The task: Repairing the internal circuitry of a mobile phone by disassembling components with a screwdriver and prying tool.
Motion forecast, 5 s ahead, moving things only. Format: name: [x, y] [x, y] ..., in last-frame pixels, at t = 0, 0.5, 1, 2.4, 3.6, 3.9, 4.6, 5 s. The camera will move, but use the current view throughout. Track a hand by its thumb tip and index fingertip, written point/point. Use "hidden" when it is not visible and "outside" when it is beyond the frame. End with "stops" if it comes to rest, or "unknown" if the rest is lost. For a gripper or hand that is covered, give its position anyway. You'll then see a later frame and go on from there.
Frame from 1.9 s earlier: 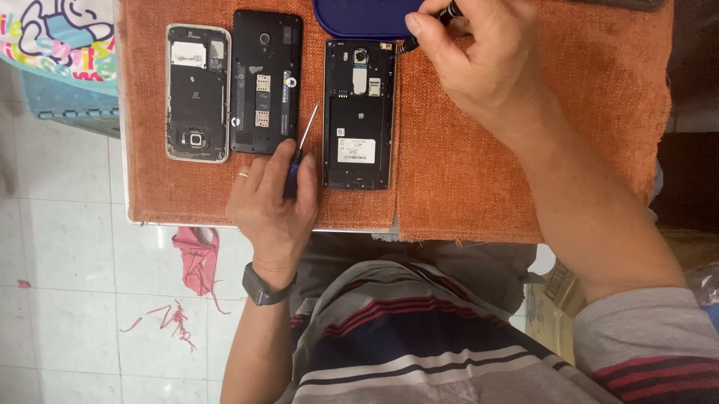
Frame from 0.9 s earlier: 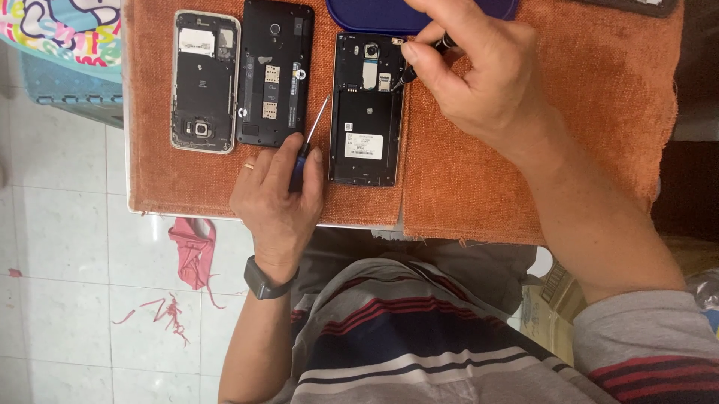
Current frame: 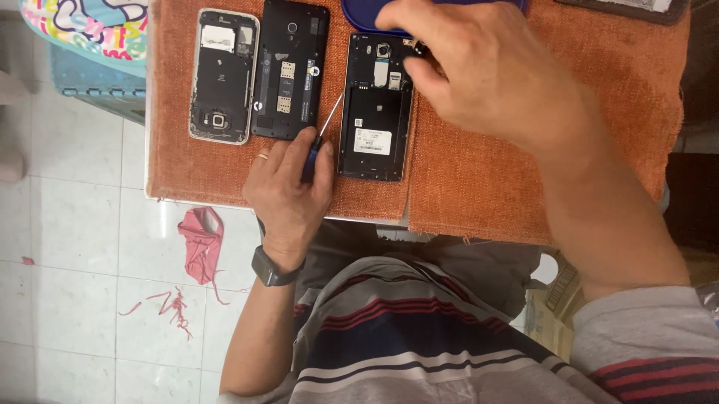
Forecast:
black curved tweezers: [419, 48] [413, 44] [416, 47] [405, 63] [413, 48] [415, 44] hidden hidden
right hand: [421, 45]/[391, 20] [393, 41]/[368, 31] [398, 39]/[378, 24] [397, 59]/[350, 27] [401, 47]/[369, 2] [404, 41]/[374, 14] [403, 34]/[375, 21] [406, 57]/[353, 33]

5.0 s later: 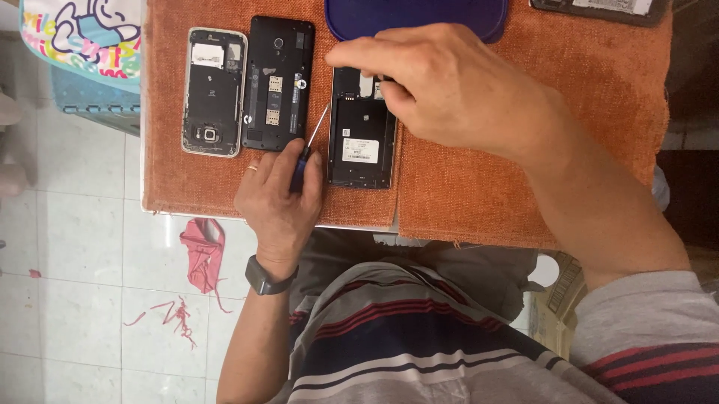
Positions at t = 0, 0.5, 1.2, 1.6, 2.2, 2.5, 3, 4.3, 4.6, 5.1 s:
blue-handled screwdriver: [306, 154] [304, 153] [305, 153] [303, 154] [300, 153] [303, 153] [299, 155] [288, 178] [311, 164] [333, 177]
black curved tweezers: hidden [397, 59] hidden hidden [392, 72] [389, 75] [398, 58] hidden [396, 70] [399, 58]
left hand: [314, 152]/[300, 142] [313, 153]/[300, 142] [314, 152]/[300, 142] [312, 152]/[299, 142] [308, 152]/[294, 138] [305, 151]/[292, 136] [300, 155]/[295, 145] [292, 189]/[299, 185] [321, 161]/[309, 144] [351, 170]/[324, 156]
right hand: [384, 70]/[332, 50] [380, 58]/[355, 42] [384, 65]/[345, 51] [383, 64]/[335, 47] [391, 68]/[350, 52] [397, 70]/[350, 54] [387, 61]/[366, 40] [397, 72]/[344, 41] [396, 70]/[350, 43] [383, 58]/[355, 38]

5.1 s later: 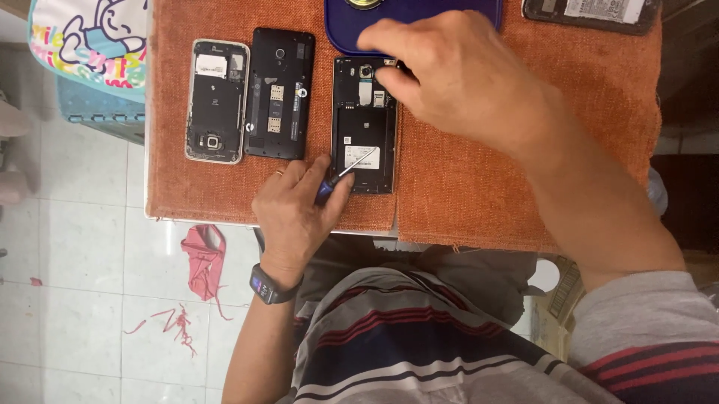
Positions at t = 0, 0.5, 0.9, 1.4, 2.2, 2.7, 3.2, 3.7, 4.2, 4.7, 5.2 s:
black curved tweezers: [399, 65] [402, 66] [413, 56] [412, 56] [414, 61] hidden hidden hidden hidden hidden hidden
black phone with white label in empty battery bay: [364, 125] [370, 125] [375, 121] [380, 120] stops
left hand: [353, 174]/[326, 161] [373, 201]/[334, 164] [367, 195]/[338, 162] [371, 190]/[349, 153] [362, 188]/[336, 175] [358, 184]/[335, 174] [357, 182]/[334, 174] stops
right hand: [383, 65]/[356, 47] [390, 65]/[364, 38] [405, 56]/[383, 47] [400, 53]/[378, 27] [413, 54]/[374, 44] [398, 53]/[382, 37] [403, 63]/[378, 46] [395, 54]/[394, 49] [400, 61]/[370, 48] [415, 67]/[363, 51] [400, 57]/[377, 48]

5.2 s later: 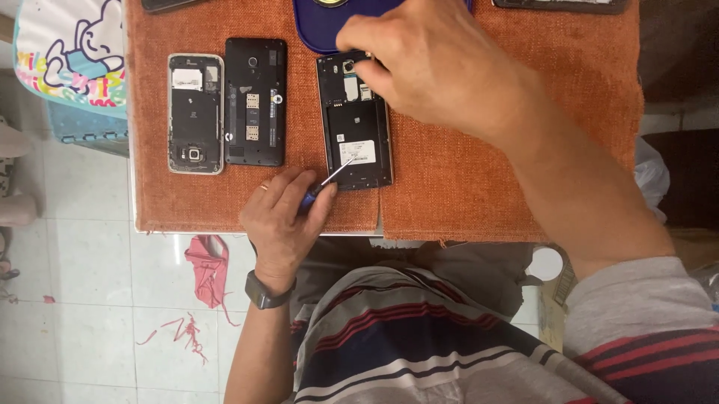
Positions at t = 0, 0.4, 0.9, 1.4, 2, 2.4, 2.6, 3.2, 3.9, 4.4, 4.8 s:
right hand: [366, 59]/[342, 52] [376, 67]/[324, 56] [364, 54]/[349, 48] [368, 69]/[332, 44] [356, 57]/[334, 41] [360, 57]/[341, 39] [360, 70]/[331, 47] [360, 68]/[346, 51] [366, 70]/[336, 52] [361, 70]/[344, 54] [366, 59]/[347, 41]

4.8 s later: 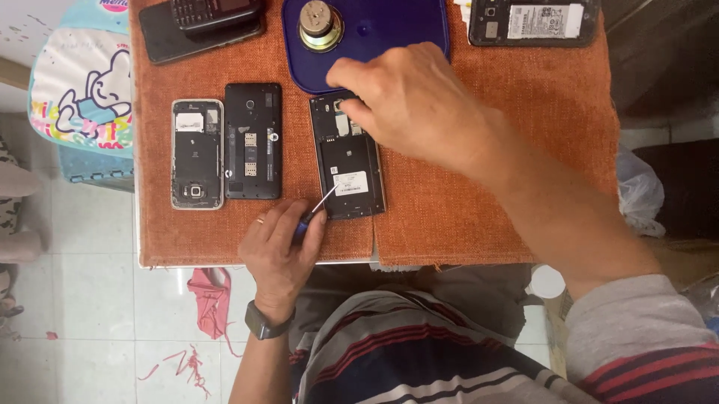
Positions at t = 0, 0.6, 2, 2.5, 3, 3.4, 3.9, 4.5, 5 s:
right hand: [350, 100]/[331, 86] [351, 94]/[363, 96] [354, 113]/[305, 103] [356, 108]/[321, 99] [352, 108]/[330, 92] [351, 97]/[327, 89] [352, 110]/[310, 107] [358, 111]/[298, 101] [346, 106]/[335, 90]

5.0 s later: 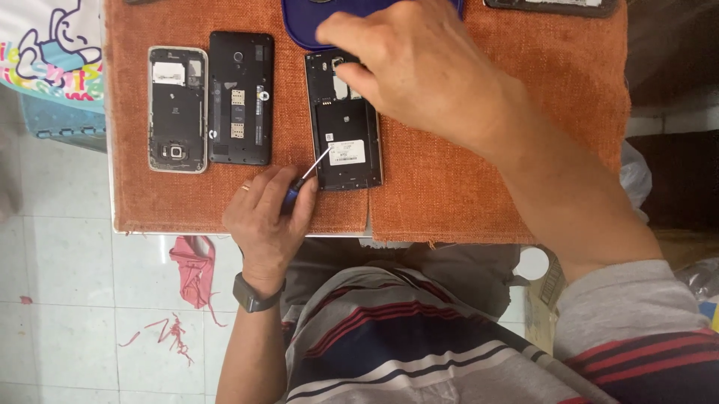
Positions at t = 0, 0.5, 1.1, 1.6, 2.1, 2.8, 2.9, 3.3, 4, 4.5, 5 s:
blue-handled screwdriver: [298, 184] [298, 184] [288, 167] [294, 168] [294, 168] [294, 168] [294, 168] [290, 162] [283, 164] stops
left hand: [314, 177]/[296, 171] [314, 177]/[297, 172] [294, 162]/[283, 158] [540, 373]/[533, 367] unknown
right hand: [349, 64]/[338, 43] [365, 69]/[298, 48] [361, 60]/[325, 48] [355, 61]/[333, 38] [367, 69]/[308, 44] [358, 65]/[316, 29] [375, 68]/[301, 32] [363, 71]/[310, 37] [342, 56]/[316, 32] [352, 58]/[305, 37] [342, 58]/[322, 34]

